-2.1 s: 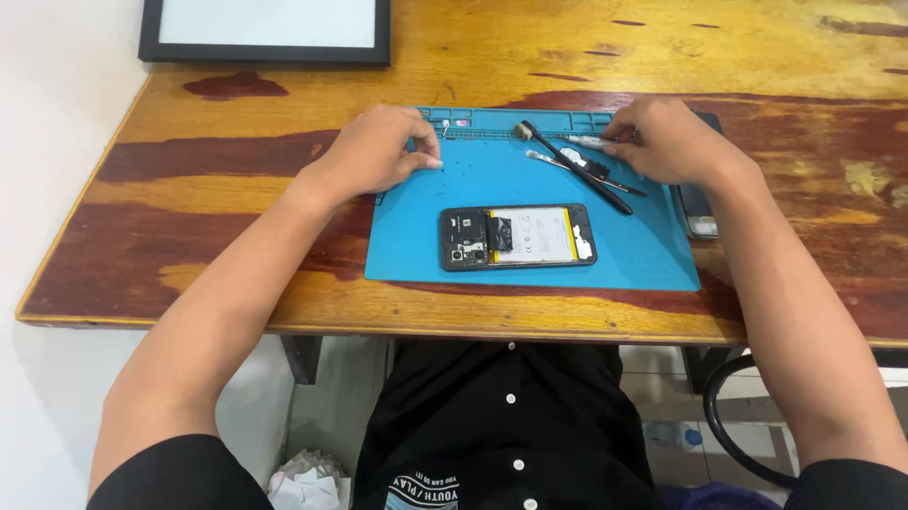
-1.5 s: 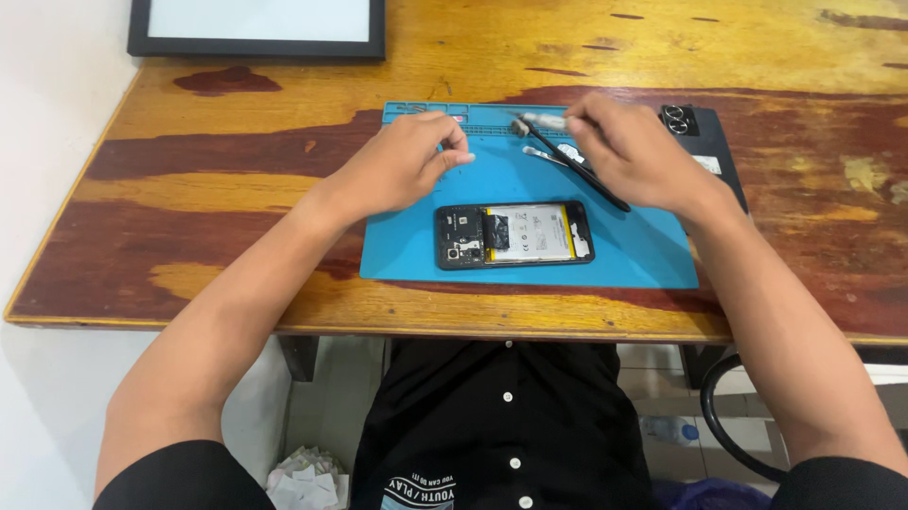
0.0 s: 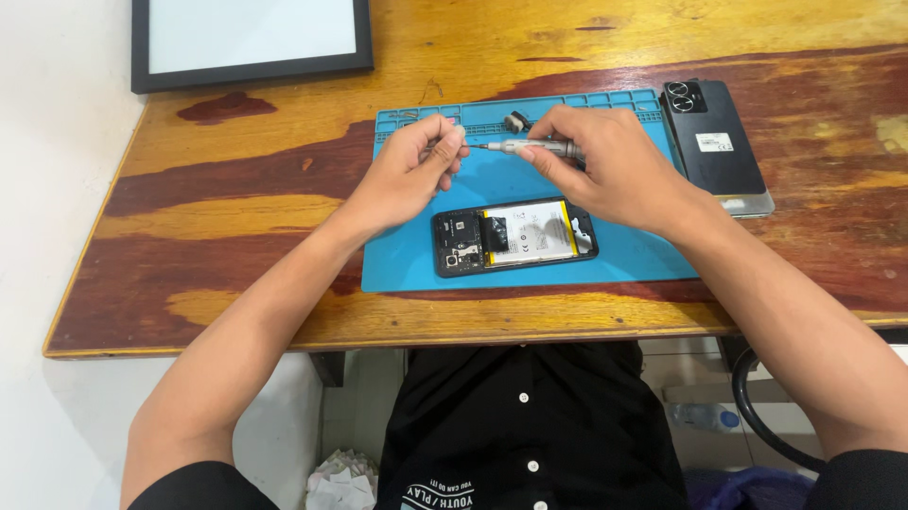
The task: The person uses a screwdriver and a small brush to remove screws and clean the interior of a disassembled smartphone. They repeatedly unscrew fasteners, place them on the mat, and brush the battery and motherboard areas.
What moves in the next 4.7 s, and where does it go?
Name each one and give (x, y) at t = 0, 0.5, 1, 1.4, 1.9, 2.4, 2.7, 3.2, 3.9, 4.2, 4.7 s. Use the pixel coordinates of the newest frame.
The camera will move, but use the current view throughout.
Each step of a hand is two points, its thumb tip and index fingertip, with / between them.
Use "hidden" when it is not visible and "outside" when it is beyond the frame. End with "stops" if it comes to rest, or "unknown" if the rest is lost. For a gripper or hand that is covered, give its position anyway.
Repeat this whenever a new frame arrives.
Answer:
silver precision screwdriver: (536, 147) (536, 150) (539, 121) (512, 100) (472, 139) (465, 150) (457, 155) (474, 160) (458, 168) (488, 172) (483, 174)
left hand: (461, 134)/(461, 157) (467, 145)/(459, 157) (470, 161)/(462, 168) (474, 169)/(467, 169) (457, 208)/(465, 205) (450, 211)/(464, 204) (438, 211)/(456, 202) (415, 187)/(436, 172) (421, 187)/(432, 170) (428, 194)/(432, 181) (423, 192)/(431, 182)
right hand: (524, 157)/(537, 143) (520, 161)/(528, 142) (517, 134)/(569, 91) (498, 120)/(553, 64) (470, 157)/(486, 100) (465, 174)/(472, 122) (464, 177)/(469, 136) (484, 143)/(503, 129) (463, 180)/(483, 150) (459, 195)/(499, 154) (458, 199)/(467, 173)

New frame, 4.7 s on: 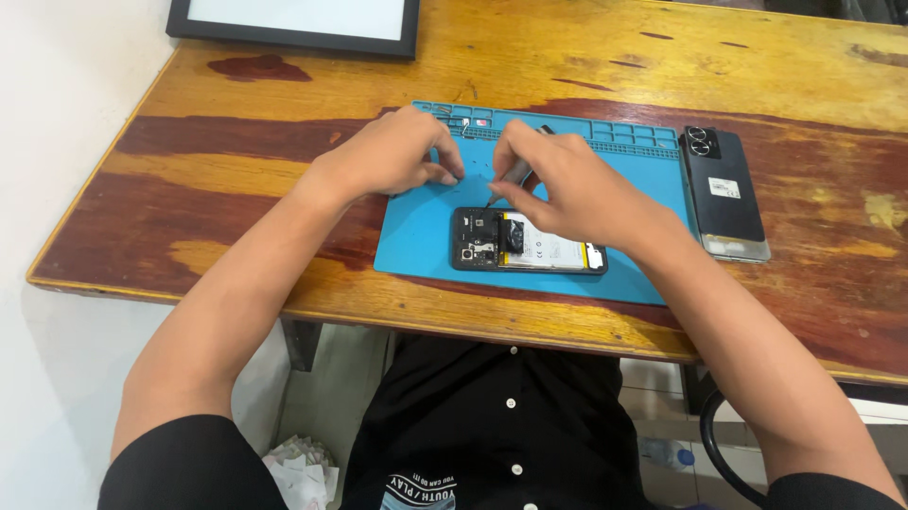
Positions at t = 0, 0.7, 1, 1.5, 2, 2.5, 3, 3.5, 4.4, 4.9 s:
silver precision screwdriver: (518, 171) (516, 172) (519, 173) (553, 150) (560, 141) (558, 142) (556, 144) (556, 145) (534, 208) (530, 217)
left hand: (446, 182)/(456, 174) (452, 185)/(457, 173) (457, 182)/(451, 174) (465, 183)/(459, 175) (486, 127)/(481, 149) (488, 127)/(483, 149) (486, 127)/(482, 151) (487, 132)/(481, 147) (455, 262)/(469, 260) (460, 271)/(478, 263)
right hand: (489, 191)/(502, 168) (495, 194)/(499, 165) (496, 195)/(511, 172) (523, 151)/(551, 145) (532, 140)/(559, 135) (532, 142)/(555, 137) (530, 144)/(554, 139) (530, 146)/(555, 139) (501, 201)/(532, 208) (494, 218)/(528, 221)

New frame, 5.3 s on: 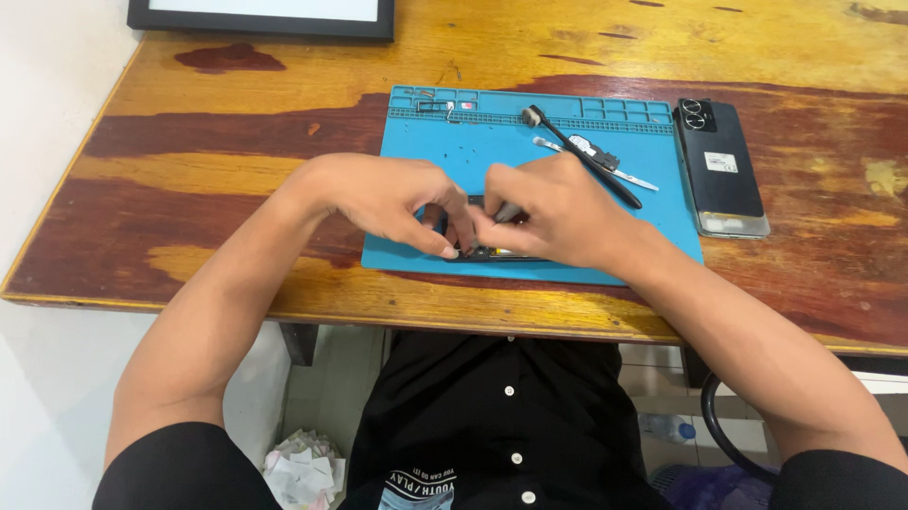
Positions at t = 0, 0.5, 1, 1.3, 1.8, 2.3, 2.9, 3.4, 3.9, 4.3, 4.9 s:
silver precision screwdriver: (508, 213) (508, 210) (491, 218) (488, 213) (482, 212) (472, 210) (506, 191) (588, 148) (649, 117) hidden hidden
small black brush: (583, 157) (583, 157) (583, 157) (583, 157) (583, 157) (583, 157) (583, 157) (584, 152) (593, 149) (630, 181) (558, 187)
opened smartphone with exposed battery: (516, 231) (516, 231) (516, 231) (516, 231) (516, 231) (516, 231) (516, 231) (516, 231) (531, 223) (486, 217) (493, 222)
left hand: (447, 261)/(466, 250) (443, 255)/(464, 249) (444, 224)/(459, 221) (426, 161)/(447, 153) (417, 160)/(435, 148) (414, 160)/(430, 147) (417, 158)/(431, 141) (458, 190)/(452, 165) (482, 266)/(503, 192) (418, 253)/(450, 182) (408, 246)/(445, 188)
right hand: (472, 221)/(500, 212) (478, 222)/(501, 211) (468, 241)/(473, 223) (464, 242)/(464, 195) (455, 246)/(448, 201) (458, 241)/(455, 206) (470, 198)/(457, 162) (582, 166)/(599, 145) (611, 165)/(609, 146) (644, 194)/(619, 175) (577, 199)/(553, 188)

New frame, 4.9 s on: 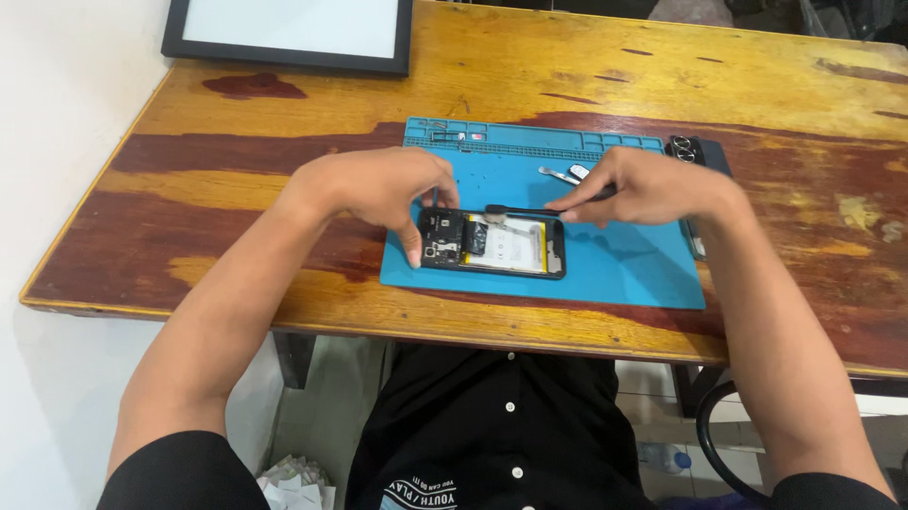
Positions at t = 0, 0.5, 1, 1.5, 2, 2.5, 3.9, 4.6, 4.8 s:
small black brush: (553, 213) (501, 239) (532, 232) (605, 235) (590, 208) (575, 230) (578, 239) (591, 225) (571, 244)
opened smartphone with exposed battery: (491, 244) (496, 243) (494, 245) (494, 245) (469, 241) (458, 238) stops
left hand: (410, 264)/(447, 210) (413, 238)/(436, 195) (441, 204)/(413, 188) (480, 251)/(483, 196) (465, 278)/(488, 209) (451, 276)/(468, 209) stops
right hand: (570, 225)/(548, 214) (510, 261)/(480, 245) (544, 243)/(518, 230) (620, 241)/(606, 238) (603, 216)/(587, 207) (587, 243)/(580, 235) (588, 250)/(579, 253) (598, 238)/(596, 233) (580, 256)/(578, 255)

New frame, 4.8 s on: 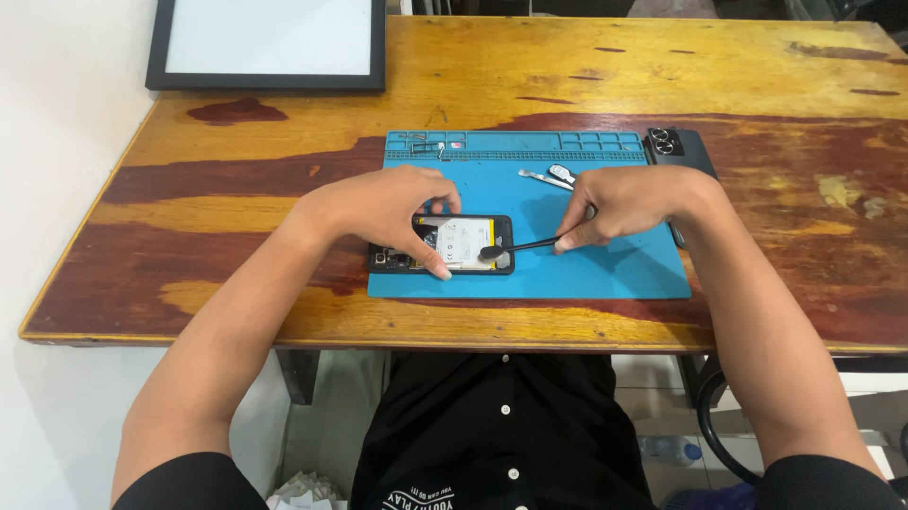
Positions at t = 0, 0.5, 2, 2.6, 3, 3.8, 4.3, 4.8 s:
silver precision screwdriver: hidden (593, 209) (605, 197) (593, 182) (585, 173) (543, 179) (574, 152) (511, 157)
small black brush: (553, 241) (556, 241) (565, 225) (552, 179) (555, 186) (524, 200) stops
opened smartphone with exposed battery: (441, 244) (441, 243) (441, 242) (449, 246) (476, 253) stops
left hand: (440, 281)/(447, 215) (440, 282)/(447, 216) (444, 272)/(447, 217) (443, 280)/(456, 217) (479, 201)/(482, 174) (442, 194)/(437, 184) (447, 178)/(428, 176) (445, 137)/(436, 151)
right hand: (562, 252)/(561, 251) (566, 253)/(573, 250) (571, 236)/(589, 236) (557, 193)/(572, 181) (563, 203)/(584, 191) (524, 184)/(500, 172) (526, 148)/(547, 154) (506, 169)/(504, 145)

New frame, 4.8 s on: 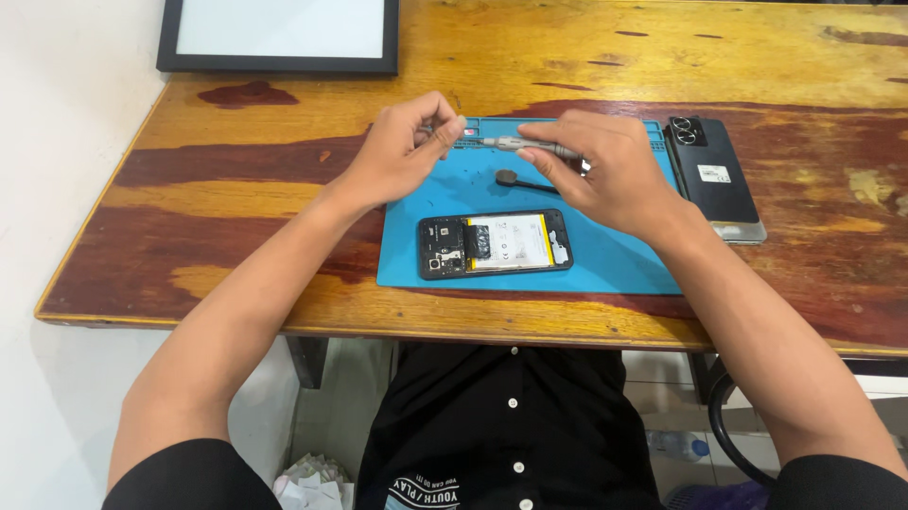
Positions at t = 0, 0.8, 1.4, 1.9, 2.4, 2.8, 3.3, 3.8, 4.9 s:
silver precision screwdriver: (531, 146) (538, 145) (537, 146) (536, 145) (535, 145) (535, 148) (542, 129) (541, 125) (520, 143)
left hand: (463, 124)/(453, 139) (461, 110)/(462, 141) (462, 111)/(466, 142) (462, 111)/(465, 142) (459, 114)/(463, 144) (465, 121)/(462, 147) (479, 143)/(474, 153) (482, 160)/(471, 169) (499, 230)/(500, 210)
right hand: (525, 158)/(524, 133) (524, 150)/(525, 128) (523, 151)/(524, 131) (523, 151)/(525, 129) (520, 152)/(524, 132) (517, 155)/(519, 135) (530, 134)/(583, 92) (531, 136)/(583, 104) (514, 157)/(530, 98)

